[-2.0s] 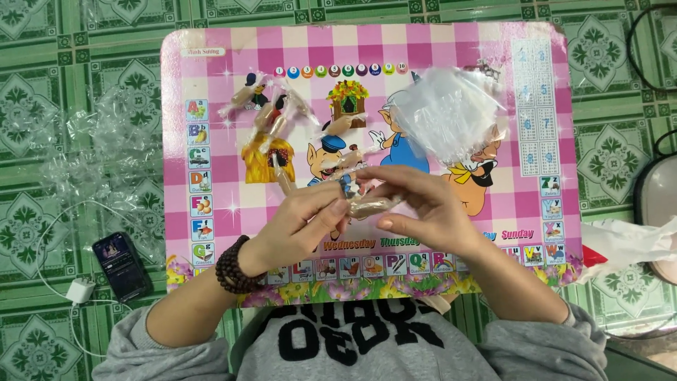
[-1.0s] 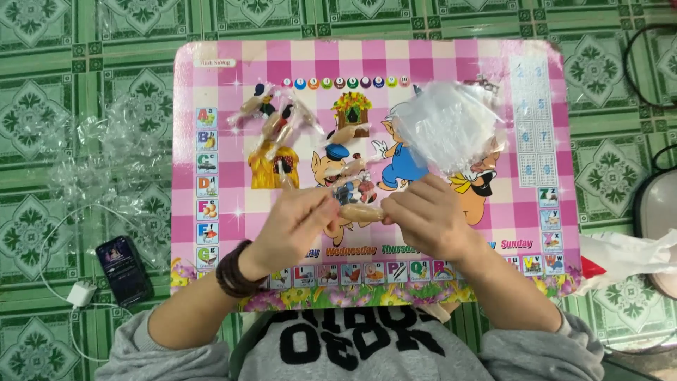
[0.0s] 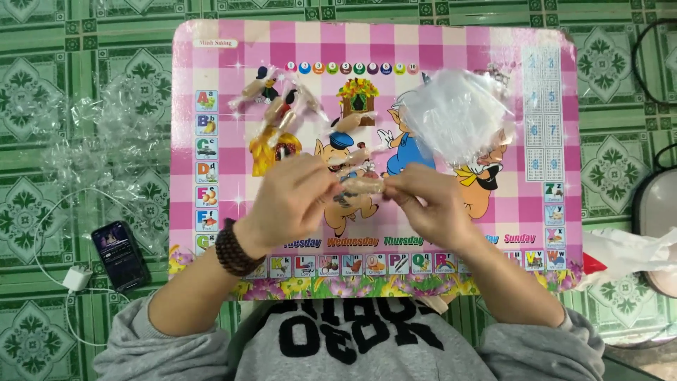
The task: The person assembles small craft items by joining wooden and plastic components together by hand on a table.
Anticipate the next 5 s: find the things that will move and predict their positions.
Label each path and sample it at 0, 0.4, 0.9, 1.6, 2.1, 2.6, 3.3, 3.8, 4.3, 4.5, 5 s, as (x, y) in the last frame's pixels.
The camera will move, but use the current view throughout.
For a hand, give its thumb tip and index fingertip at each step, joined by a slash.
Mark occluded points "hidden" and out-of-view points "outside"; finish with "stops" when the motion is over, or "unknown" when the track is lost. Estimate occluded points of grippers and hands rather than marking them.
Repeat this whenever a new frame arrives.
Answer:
tan stick in clear plastic wrapper: (364, 185) (357, 179) (351, 183) (348, 182) (356, 184) (355, 185) (351, 182) (351, 181) stops
left hand: (341, 179)/(337, 192) (332, 176)/(337, 198) (331, 187)/(333, 183) (325, 182)/(325, 179) (339, 190)/(349, 181) (357, 202)/(348, 187) (344, 191)/(343, 175) (336, 187)/(340, 176) (334, 189)/(339, 175) (335, 188)/(339, 177) (339, 186)/(343, 174)
right hand: (391, 183)/(376, 188) (377, 176)/(378, 174) (372, 182)/(369, 179) (367, 182)/(364, 178) (363, 198)/(354, 191) (367, 185)/(359, 177) (366, 179)/(355, 175) (356, 183)/(357, 173) (363, 186)/(357, 174) (359, 184)/(362, 173) (360, 178)/(363, 176)

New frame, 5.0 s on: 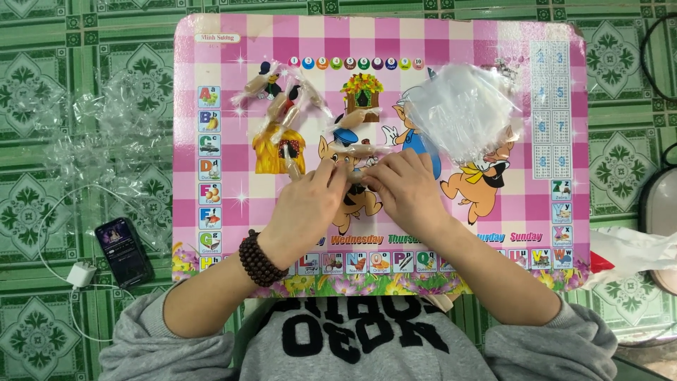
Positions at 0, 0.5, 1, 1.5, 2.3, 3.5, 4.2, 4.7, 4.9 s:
tan stick in clear plastic wrapper: (358, 176) (357, 173) (357, 171) (357, 167) (354, 161) (360, 169) (369, 175) (364, 186) (361, 178)
left hand: (341, 183)/(344, 171) (335, 181)/(345, 168) (339, 180)/(343, 163) (333, 180)/(337, 169) (335, 166)/(338, 155) (339, 171)/(351, 157) (380, 210)/(384, 159) (359, 193)/(365, 169) (358, 188)/(359, 166)
right hand: (362, 175)/(365, 173) (373, 173)/(364, 168) (372, 168)/(365, 166) (371, 170)/(367, 163) (368, 161)/(367, 157) (384, 171)/(380, 152) (390, 167)/(381, 178) (379, 191)/(373, 181) (377, 185)/(371, 165)

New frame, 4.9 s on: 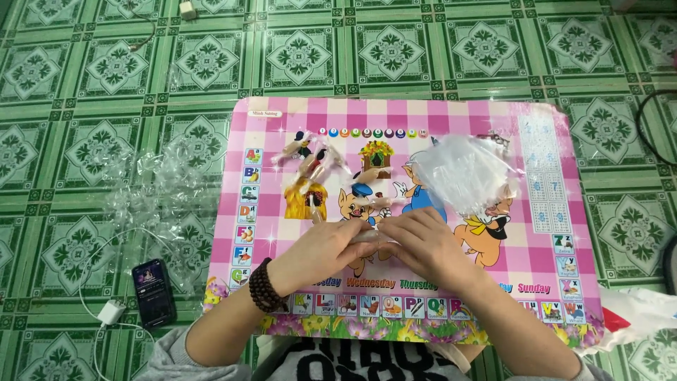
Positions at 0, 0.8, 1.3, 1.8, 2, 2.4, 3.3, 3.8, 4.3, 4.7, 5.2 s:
tan stick in clear plastic wrapper: (369, 236) (368, 242) (379, 239) (370, 240) (375, 242) (378, 245) (387, 228) (383, 230) (378, 213) (380, 226) (381, 233)
left hand: (367, 245)/(368, 228) (373, 253)/(376, 236) (372, 239)/(382, 231) (366, 232)/(363, 256) (369, 241)/(363, 268) (370, 242)/(373, 236) (366, 232)/(374, 222) (358, 227)/(366, 223) (356, 219)/(360, 219) (357, 225)/(355, 237) (361, 229)/(368, 227)
right hand: (383, 242)/(377, 224) (385, 242)/(386, 243) (395, 226)/(398, 258) (380, 250)/(369, 246) (391, 250)/(380, 245) (384, 240)/(376, 251) (414, 223)/(404, 230) (407, 224)/(402, 243) (397, 224)/(396, 197) (399, 221)/(391, 213) (408, 223)/(405, 253)

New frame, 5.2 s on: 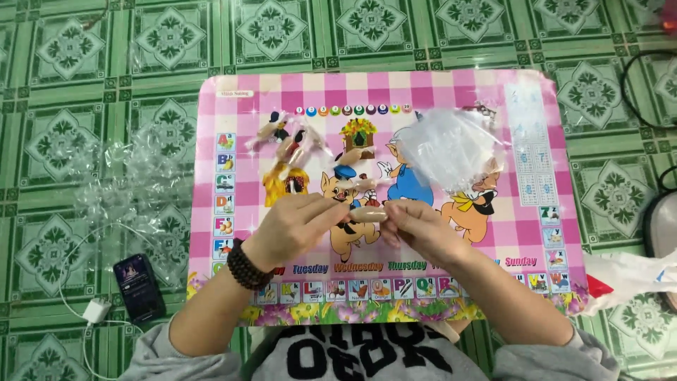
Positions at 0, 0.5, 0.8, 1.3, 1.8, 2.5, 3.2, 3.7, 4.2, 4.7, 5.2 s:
tan stick in clear plastic wrapper: (367, 214) (360, 221) (364, 223) (368, 225) (357, 224) (364, 240) (366, 220) (367, 211) (372, 229) (367, 220) (377, 236)
left hand: (344, 211)/(352, 208) (352, 221)/(353, 236) (356, 226)/(356, 225) (353, 225)/(364, 214) (346, 213)/(357, 258) (359, 249)/(347, 237) (342, 220)/(336, 246) (348, 204)/(359, 193) (350, 226)/(351, 253) (338, 207)/(346, 211) (348, 225)/(352, 257)
right hand: (394, 201)/(393, 232) (364, 221)/(359, 212) (367, 229)/(355, 216) (373, 229)/(360, 222) (378, 219)/(360, 220) (373, 228)/(350, 237) (383, 214)/(385, 212) (391, 205)/(385, 225) (393, 214)/(385, 225) (391, 211)/(393, 241) (393, 229)/(394, 230)

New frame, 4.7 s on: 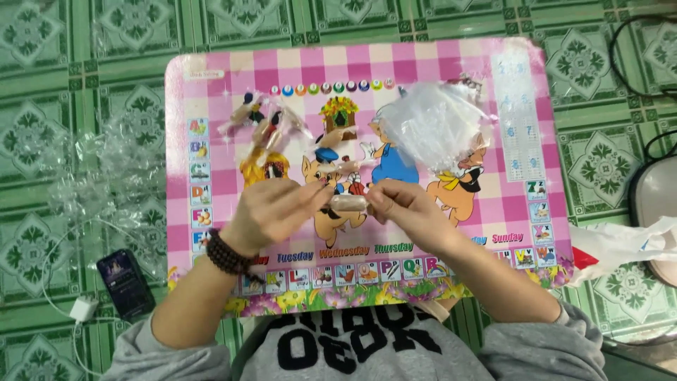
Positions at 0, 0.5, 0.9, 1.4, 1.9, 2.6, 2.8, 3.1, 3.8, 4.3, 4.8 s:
tan stick in clear plastic wrapper: (349, 202) (359, 218) (354, 208) (354, 194) (354, 219) (352, 188) (347, 182) (348, 195) (345, 188) (348, 202) (357, 193)
left hand: (318, 190)/(326, 194) (330, 208)/(335, 241) (332, 212)/(333, 205) (320, 184)/(325, 187) (332, 215)/(346, 252) (321, 183)/(332, 169) (330, 186)/(322, 201) (335, 205)/(322, 229) (323, 169)/(330, 167) (325, 190)/(318, 236) (334, 196)/(333, 194)
right hand: (373, 192)/(377, 222) (376, 210)/(377, 211) (373, 196)/(372, 200) (378, 184)/(374, 203) (376, 200)/(374, 202) (376, 187)/(373, 197) (371, 174)/(365, 191) (374, 187)/(352, 185) (368, 189)/(367, 214) (383, 192)/(361, 193) (385, 184)/(370, 198)

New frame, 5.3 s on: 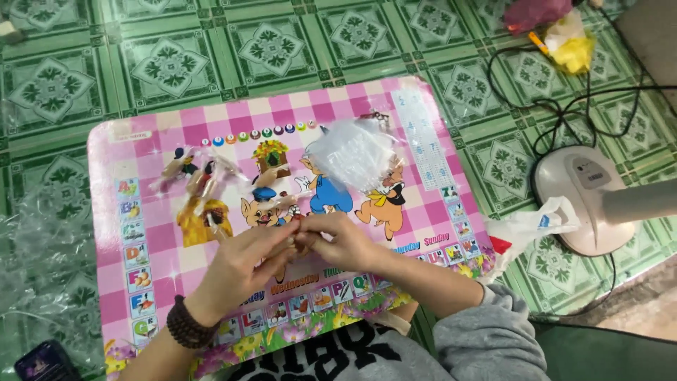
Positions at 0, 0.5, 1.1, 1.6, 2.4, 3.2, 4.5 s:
tan stick in clear plastic wrapper: (295, 241) (284, 241) (287, 233) (284, 230) (286, 230) (289, 236) (288, 239)
left hand: (293, 252)/(299, 221) (294, 267)/(290, 213) (267, 242)/(270, 247) (263, 240)/(269, 267) (258, 231)/(270, 226) (263, 236)/(276, 230) (258, 239)/(265, 233)
right hand: (296, 233)/(294, 246) (307, 239)/(303, 232) (308, 225)/(305, 240) (300, 235)/(290, 221) (307, 221)/(300, 206) (307, 229)/(304, 244) (310, 233)/(310, 252)

